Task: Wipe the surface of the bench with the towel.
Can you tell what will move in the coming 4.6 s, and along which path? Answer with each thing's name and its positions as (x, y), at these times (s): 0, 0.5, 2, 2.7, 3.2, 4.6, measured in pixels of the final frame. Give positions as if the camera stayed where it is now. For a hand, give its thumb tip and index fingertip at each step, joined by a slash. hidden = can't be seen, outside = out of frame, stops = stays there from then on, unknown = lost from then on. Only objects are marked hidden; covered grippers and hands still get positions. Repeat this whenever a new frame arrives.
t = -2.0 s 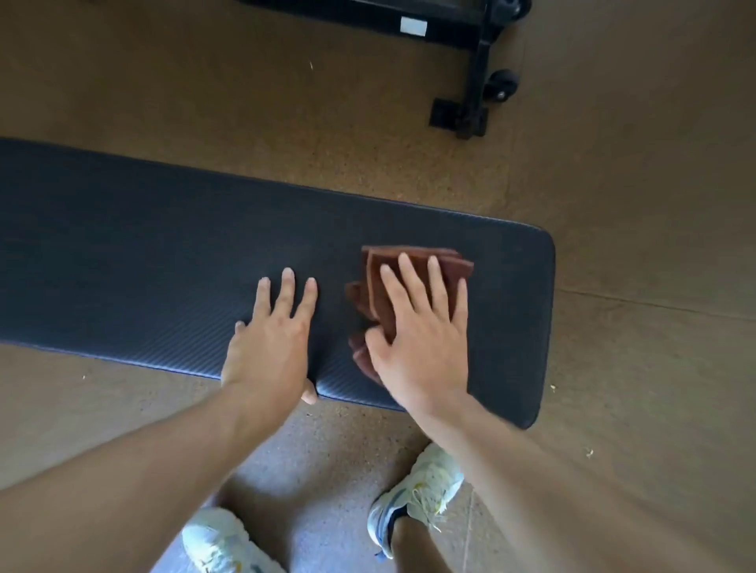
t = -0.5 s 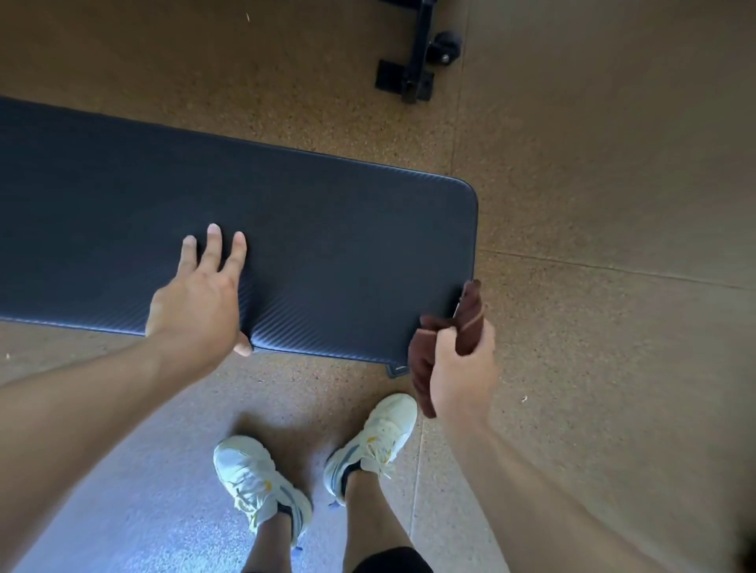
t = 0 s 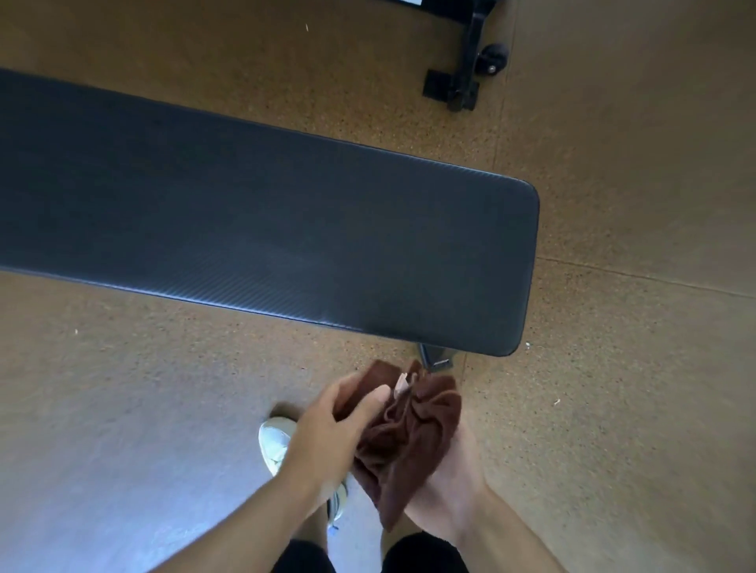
brown towel: (404, 435) (395, 367) (508, 245) (467, 240) (468, 279) (477, 295)
left hand: (388, 395)/(376, 381) (367, 338)/(383, 334) (418, 263)/(401, 258) (386, 306)/(374, 249) (393, 290)/(381, 246) (321, 292)/(330, 159)

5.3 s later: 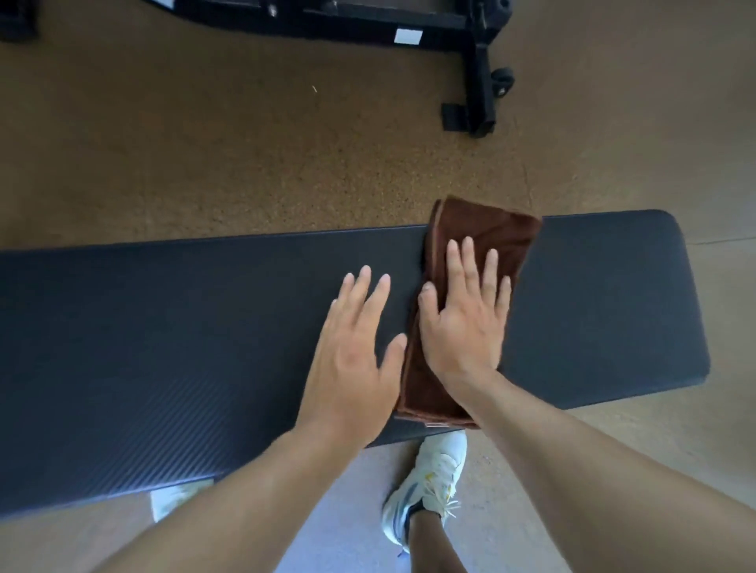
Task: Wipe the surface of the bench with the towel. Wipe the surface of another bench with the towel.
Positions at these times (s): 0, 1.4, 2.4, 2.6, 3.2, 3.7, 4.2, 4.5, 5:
brown towel: (463, 310) (496, 343) outside outside outside outside (336, 371) (438, 366) hidden
left hand: (399, 331)/(383, 271) (262, 416)/(227, 304) outside outside outside outside (341, 416)/(335, 363) (282, 484)/(304, 481) unknown
right hand: (430, 284)/(456, 243) (477, 352)/(503, 314) outside outside outside (10, 512)/outside (352, 422)/(346, 378) (433, 412)/(437, 381) unknown

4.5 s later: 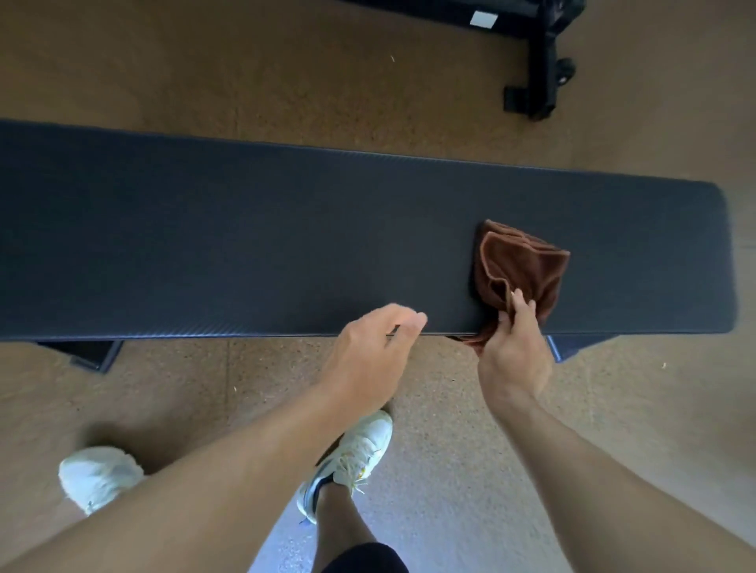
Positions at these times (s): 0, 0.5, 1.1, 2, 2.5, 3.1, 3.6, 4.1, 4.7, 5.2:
brown towel: (515, 278) outside hidden hidden hidden hidden outside outside outside outside
left hand: (419, 316)/(425, 326) outside unknown
right hand: (508, 313)/(511, 292) outside unknown

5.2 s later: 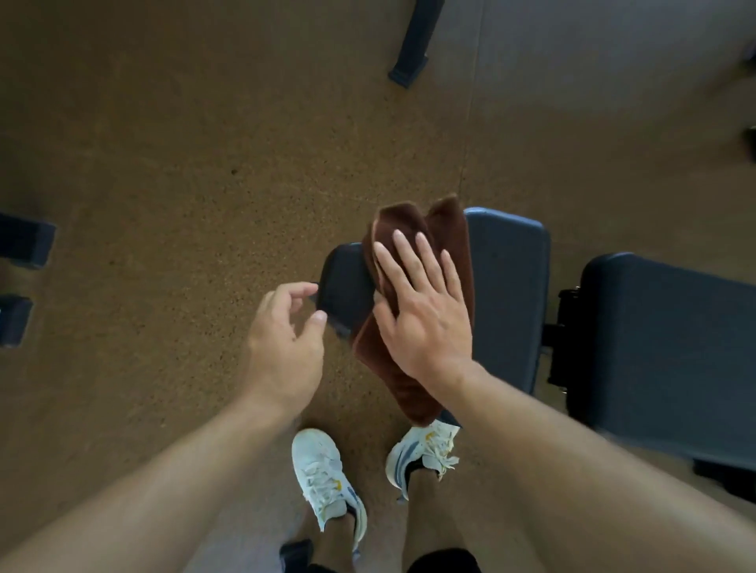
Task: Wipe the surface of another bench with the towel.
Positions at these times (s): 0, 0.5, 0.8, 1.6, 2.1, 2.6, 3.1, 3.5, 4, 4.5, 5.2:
brown towel: (416, 305) (481, 339) (487, 303) (504, 358) (490, 280) (499, 353) (383, 311) (346, 300) (479, 373) (488, 307) (381, 267)
left hand: (319, 305)/(317, 281) (443, 307)/(384, 219) (440, 342)/(385, 218) (443, 340)/(387, 211) (438, 344)/(388, 216) (426, 342)/(381, 226) (309, 418)/(264, 364) (296, 400)/(265, 345) (391, 298)/(348, 245) (419, 329)/(335, 226) (410, 331)/(342, 230)
right hand: (380, 293)/(384, 246) (477, 308)/(508, 275) (478, 242)/(506, 213) (491, 325)/(525, 292) (513, 202)/(516, 195) (471, 356)/(498, 315) (323, 283)/(334, 241) (326, 361)/(296, 317) (437, 401)/(487, 359) (517, 260)/(562, 255) (359, 210)/(378, 237)

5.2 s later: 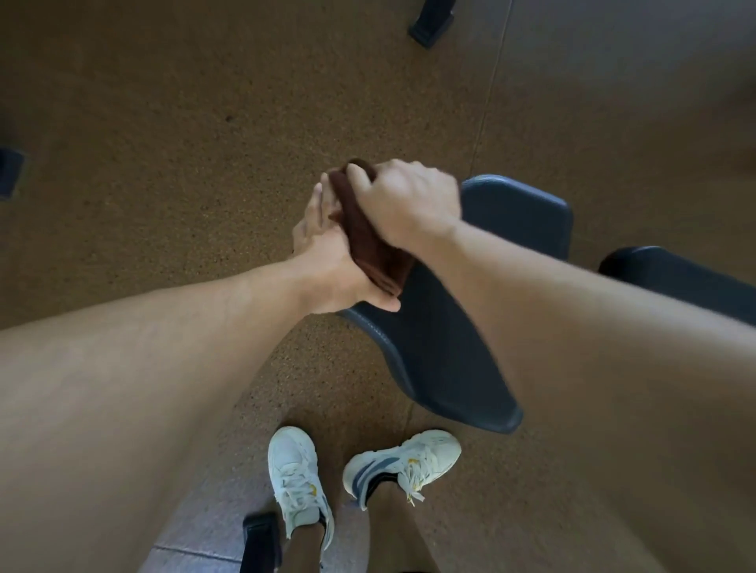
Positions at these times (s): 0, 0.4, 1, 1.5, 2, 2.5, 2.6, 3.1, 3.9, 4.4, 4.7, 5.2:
brown towel: (378, 230) (366, 253) (485, 378) outside (676, 387) (628, 324) (635, 333) (637, 365) (679, 388) (725, 403) (709, 335) (730, 437)
left hand: (403, 306)/(338, 183) (327, 439)/(258, 349) (486, 362)/(437, 296) outside (586, 353)/(573, 295) (565, 343)/(563, 295) (563, 342)/(567, 294) (558, 340)/(579, 289) (595, 340)/(580, 286) (668, 299)/(597, 277) (675, 301)/(608, 278) (664, 301)/(606, 280)
right hand: (360, 159)/(378, 197) (332, 325)/(316, 248) (465, 458)/(439, 398) outside/(686, 534) (623, 406)/(652, 363) (620, 252)/(613, 238) (621, 272)/(623, 237) (582, 383)/(607, 324) (663, 375)/(672, 328) (734, 355)/(747, 324) (751, 259)/(704, 261) (715, 456)/(704, 423)

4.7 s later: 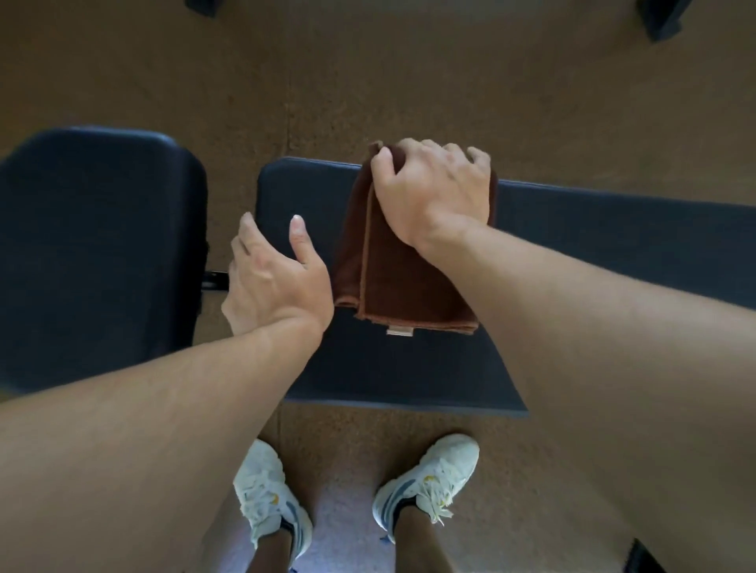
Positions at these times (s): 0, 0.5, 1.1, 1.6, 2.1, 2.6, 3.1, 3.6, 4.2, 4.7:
brown towel: (413, 242) (452, 353) (399, 232) (392, 326) (283, 283) (422, 311) (595, 299) (644, 350) (324, 310) (337, 324)
left hand: (295, 215)/(243, 208) (291, 217)/(245, 211) (283, 210)/(243, 206) (105, 369)/(176, 325) (137, 350)/(163, 310) (404, 268)/(375, 204) (591, 196)/(568, 144) (658, 332)/(605, 280) (252, 258)/(219, 225) (258, 314)/(212, 267)
right hand: (388, 141)/(391, 159) (421, 379)/(433, 345) (352, 182)/(374, 133) (350, 314)/(398, 265) (218, 301)/(222, 263) (403, 386)/(385, 328) (589, 300)/(568, 255) (644, 415)/(623, 363) (272, 329)/(252, 274) (327, 399)/(288, 339)

